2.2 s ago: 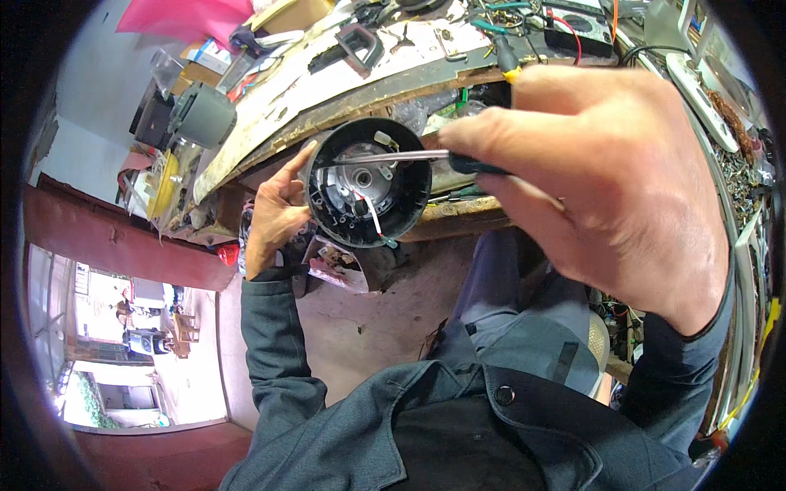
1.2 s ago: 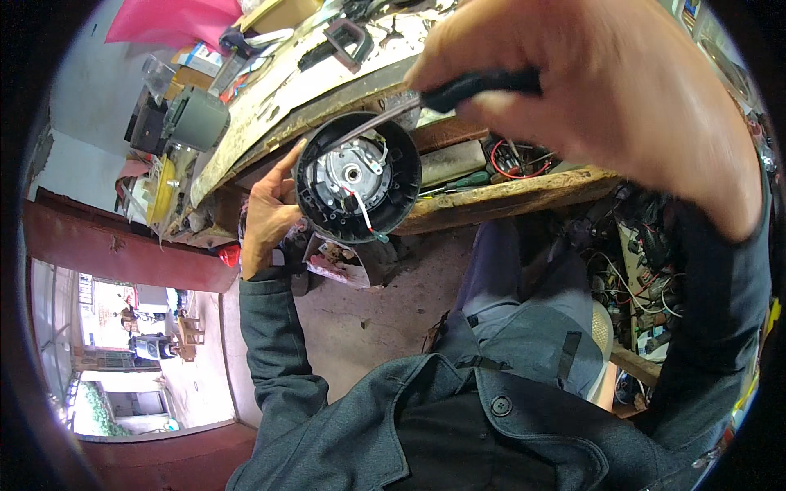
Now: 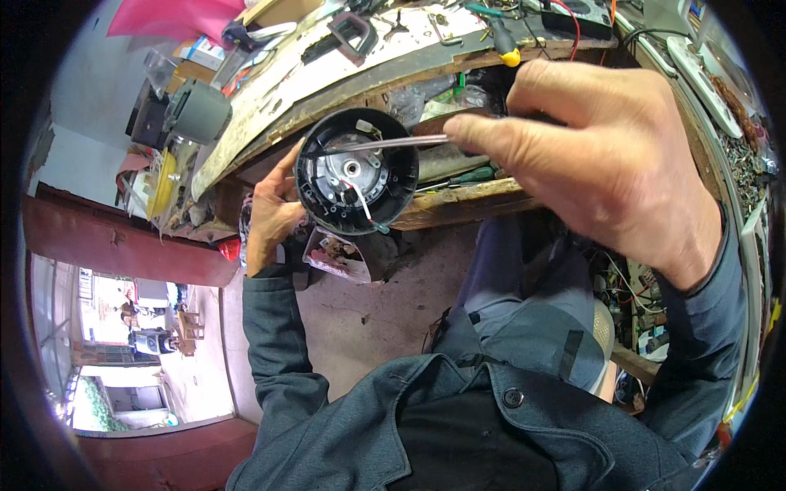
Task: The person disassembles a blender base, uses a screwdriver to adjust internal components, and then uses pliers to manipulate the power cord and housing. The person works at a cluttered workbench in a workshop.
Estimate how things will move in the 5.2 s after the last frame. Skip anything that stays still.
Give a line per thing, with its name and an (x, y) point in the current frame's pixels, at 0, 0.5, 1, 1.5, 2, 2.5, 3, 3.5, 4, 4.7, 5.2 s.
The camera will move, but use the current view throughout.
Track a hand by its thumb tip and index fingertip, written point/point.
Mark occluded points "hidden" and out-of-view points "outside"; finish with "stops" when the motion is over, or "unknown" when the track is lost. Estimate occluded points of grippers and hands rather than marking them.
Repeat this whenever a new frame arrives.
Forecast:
long green-handled screwdriver: (437, 140) (445, 149) (455, 142) (425, 119) (391, 117) (456, 140) (490, 167) (492, 179) (490, 164) (489, 176) (493, 181)
left hand: (323, 198)/(304, 139) (322, 198)/(304, 143) (316, 195)/(304, 138) (310, 193)/(302, 139) (307, 193)/(308, 135) (313, 189)/(328, 130) (325, 189)/(344, 132) stops
right hand: (518, 155)/(468, 124) (514, 166)/(469, 134) (520, 156)/(474, 114) (485, 145)/(435, 108) (486, 119)/(444, 86) (551, 167)/(510, 131) (568, 196)/(528, 161) (560, 208)/(526, 175) (582, 196)/(530, 161) (558, 206)/(522, 178) (550, 211)/(521, 182)

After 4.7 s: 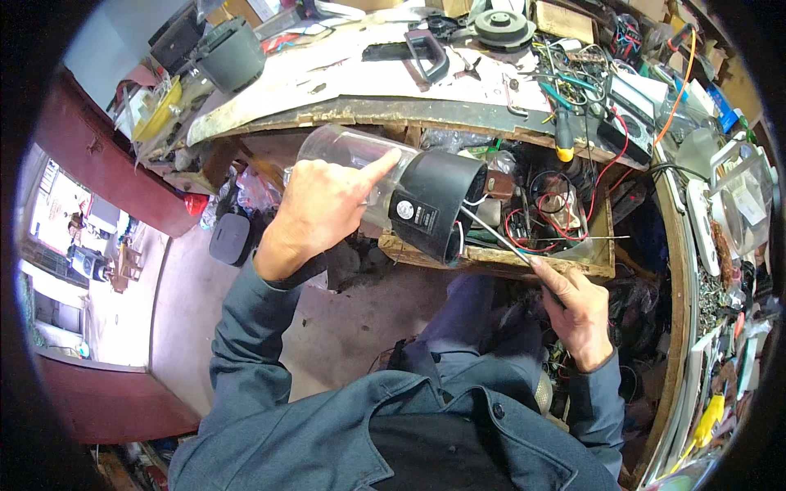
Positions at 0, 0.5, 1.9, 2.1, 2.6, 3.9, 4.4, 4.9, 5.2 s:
glass blender jug with black base: (388, 184) (389, 182) (398, 186) (402, 182) (399, 184) (400, 182) stops
long green-handled screwdriver: (517, 250) (516, 254) (544, 232) stops
yellow-handled cutting pliers: hidden hidden hidden hidden hidden (553, 157) (513, 226) (512, 208) (517, 203)
left hand: (352, 197)/(396, 149) (353, 197)/(396, 151) (381, 210)/(408, 170) (395, 205)/(416, 169) (396, 209)/(417, 174) (366, 191)/(407, 156) (368, 187)/(408, 153) (380, 181)/(412, 153) (382, 179)/(413, 152)
right hand: (551, 288)/(537, 258) (541, 289)/(532, 260) (547, 123)/(549, 121) (548, 57)/(547, 56) (528, 51)/(532, 52) (612, 200)/(591, 173) (530, 262)/(548, 256) (511, 229)/(504, 228) (506, 220)/(508, 227)

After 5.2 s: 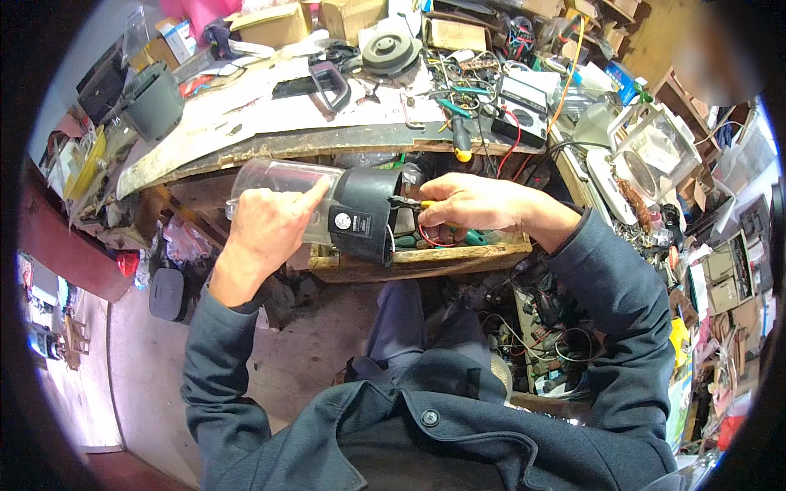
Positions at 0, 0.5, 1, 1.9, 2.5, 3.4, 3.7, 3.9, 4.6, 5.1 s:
glass blender jug with black base: (319, 204) (321, 204) (314, 210) (262, 332) (242, 330) (261, 332) (249, 328) (247, 325) (260, 329) (261, 320)
yellow-handled cutting pliers: (421, 205) (417, 194) (415, 201) (382, 340) (358, 333) (367, 347) (372, 345) (368, 340) (352, 349) (360, 348)
left hand: (301, 208)/(324, 178) (288, 205)/(305, 166) (236, 197)/(252, 198) (256, 374)/(264, 400) (180, 347)/(203, 378) (248, 379)/(243, 404) (215, 352)/(228, 382) (185, 344)/(202, 375) (201, 351)/(215, 379) (300, 387)/(284, 405)
right hand: (415, 221)/(418, 228) (420, 208)/(422, 201) (422, 217)/(420, 209) (383, 350)/(389, 345) (352, 345)/(371, 344) (370, 356)/(379, 353) (369, 355)/(385, 346) (362, 352)/(381, 345) (353, 360)/(363, 351) (368, 352)/(375, 348)

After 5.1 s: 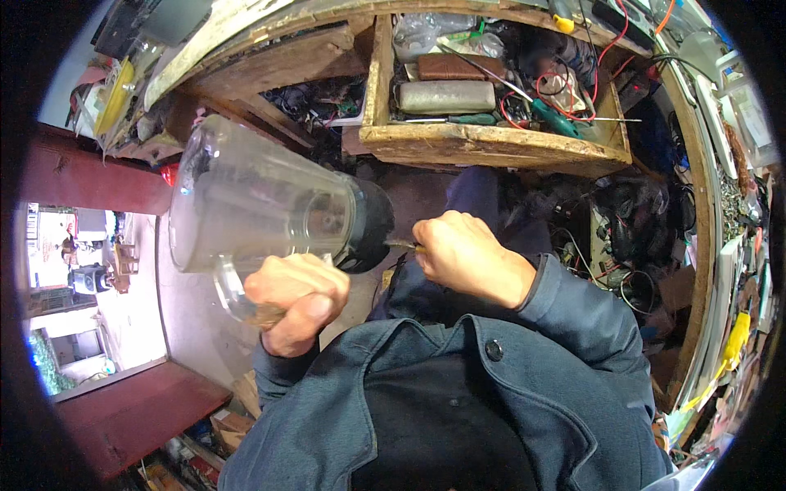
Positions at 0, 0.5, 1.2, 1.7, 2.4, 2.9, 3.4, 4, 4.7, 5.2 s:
glass blender jug with black base: (280, 206) (270, 212) (286, 213) (281, 204) (284, 213) (285, 218) (282, 213) (297, 214) (297, 199) (302, 213)
yellow-handled cutting pliers: (414, 245) (420, 229) (420, 236) (424, 234) (405, 229) (412, 232) (416, 230) (412, 236) (422, 238) (415, 239)
left hand: (323, 301)/(305, 321) (209, 266)/(229, 300) (216, 281)/(228, 306) (304, 297)/(281, 314) (211, 254)/(234, 287) (293, 282)/(279, 304) (199, 251)/(225, 283) (222, 264)/(239, 297) (269, 263)/(275, 296) (222, 243)/(239, 278)
right hand: (423, 252)/(433, 247) (407, 243)/(427, 245) (414, 249)/(424, 246) (428, 245)/(439, 235) (398, 243)/(411, 240) (412, 237)/(422, 236) (408, 243)/(422, 238) (405, 252)/(414, 249) (422, 246)/(439, 238) (413, 253)/(425, 243)

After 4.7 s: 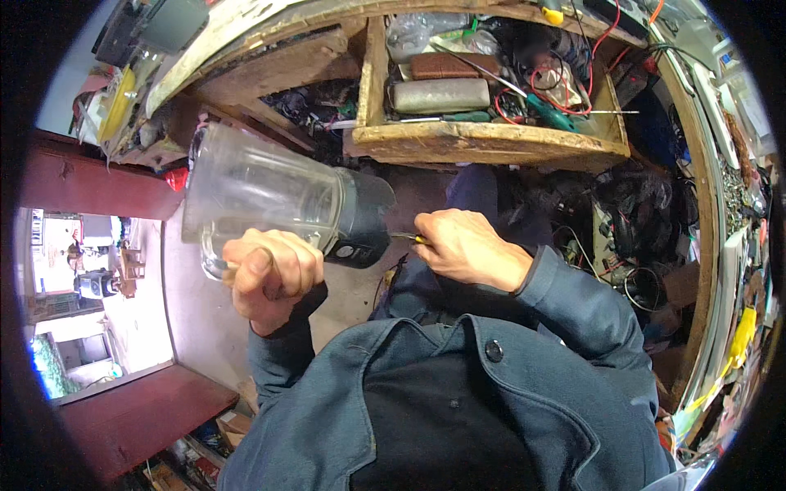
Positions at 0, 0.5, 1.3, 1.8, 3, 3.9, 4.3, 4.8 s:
glass blender jug with black base: (285, 203) (292, 217) (286, 204) (285, 214) (295, 221) (290, 215) (296, 218) (302, 219)
yellow-handled cutting pliers: (416, 238) (408, 240) (423, 231) (412, 235) (399, 231) (409, 242) (401, 238) (400, 243)
left hand: (257, 266)/(267, 298) (215, 247)/(234, 282) (287, 260)/(276, 289) (215, 248)/(237, 282) (246, 257)/(267, 289) (216, 258)/(242, 291) (203, 255)/(229, 287) (191, 248)/(221, 283)
right hand: (416, 246)/(433, 238) (406, 253)/(419, 243) (427, 241)/(439, 236) (404, 250)/(422, 247) (407, 241)/(418, 233) (401, 253)/(421, 248) (408, 249)/(418, 240) (405, 253)/(417, 242)

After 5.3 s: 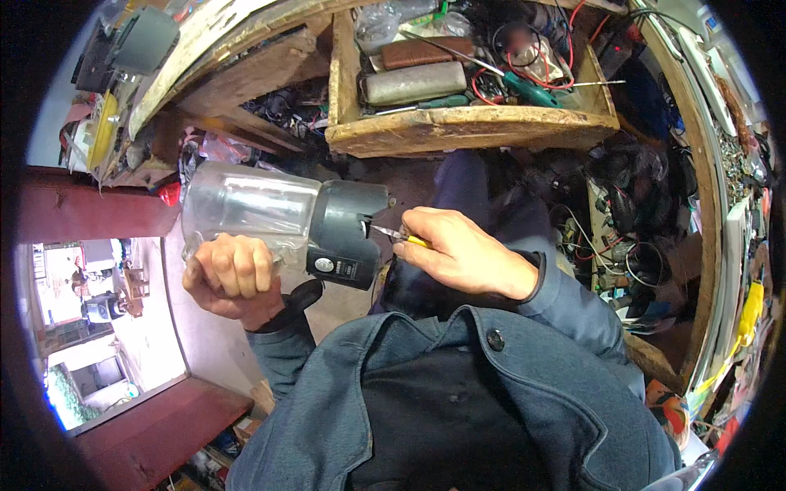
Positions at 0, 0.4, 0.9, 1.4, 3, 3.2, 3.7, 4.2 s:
yellow-handled cutting pliers: (407, 238) (402, 242) (414, 241) (415, 223) (425, 205) (404, 213) (396, 221) (401, 222)
left hand: (184, 264)/(217, 291) (196, 277)/(226, 301) (232, 292)/(246, 312) (237, 276)/(251, 305) (248, 297)/(260, 319) (207, 278)/(233, 304) (211, 289)/(233, 309) (223, 292)/(238, 310)
right hand: (399, 249)/(418, 241) (396, 258)/(405, 247) (413, 249)/(425, 250) (413, 235)/(435, 232) (432, 220)/(450, 212) (407, 229)/(424, 220) (392, 237)/(401, 232) (397, 234)/(417, 225)

